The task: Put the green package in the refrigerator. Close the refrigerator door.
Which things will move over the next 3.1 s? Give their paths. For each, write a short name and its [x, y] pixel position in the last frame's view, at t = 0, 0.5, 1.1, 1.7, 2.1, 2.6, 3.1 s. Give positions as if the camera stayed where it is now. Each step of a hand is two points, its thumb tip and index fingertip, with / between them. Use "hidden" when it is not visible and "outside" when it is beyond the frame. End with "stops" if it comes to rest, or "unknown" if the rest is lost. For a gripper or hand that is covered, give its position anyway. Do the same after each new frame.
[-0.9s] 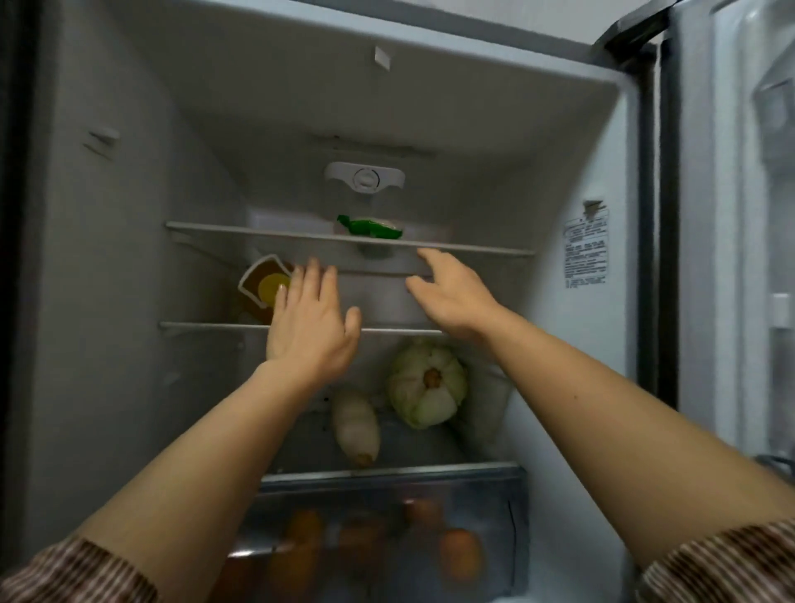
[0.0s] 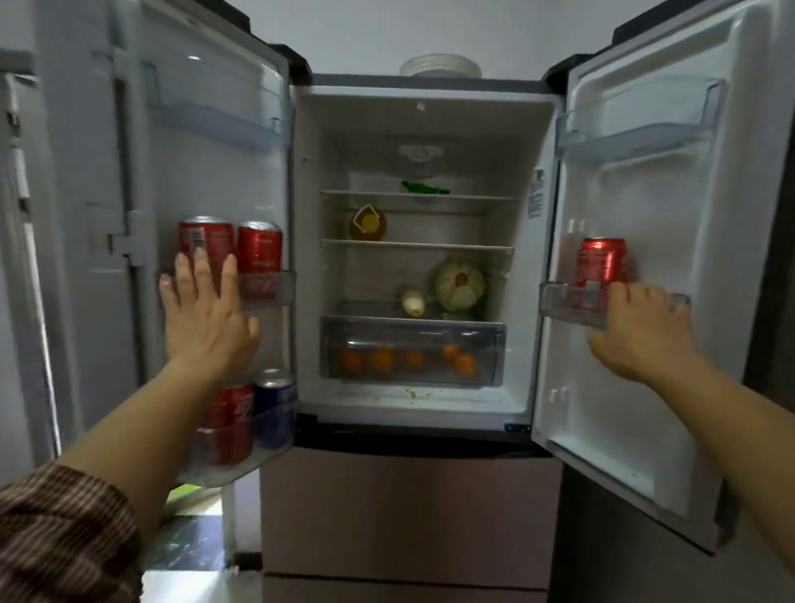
refrigerator door with torn white and cream papers: [174, 249] [187, 233] [280, 264] [332, 255] [331, 240] [329, 259] [331, 263]
refrigerator door with cream paper and green sticker: [652, 267] [648, 267] [619, 269] [582, 261] [553, 256] [510, 268] [506, 262]
left hand: [254, 317]/[226, 255] [274, 329]/[246, 277] [375, 317]/[370, 240] [383, 342]/[377, 273] [407, 351]/[410, 320] [399, 362]/[406, 339] [396, 355]/[404, 328]
right hand: [597, 329]/[619, 300] [559, 342]/[580, 292] [486, 328]/[496, 276] [539, 298]/[612, 232] [501, 300]/[559, 242] [439, 311]/[463, 269] [436, 309]/[431, 269]

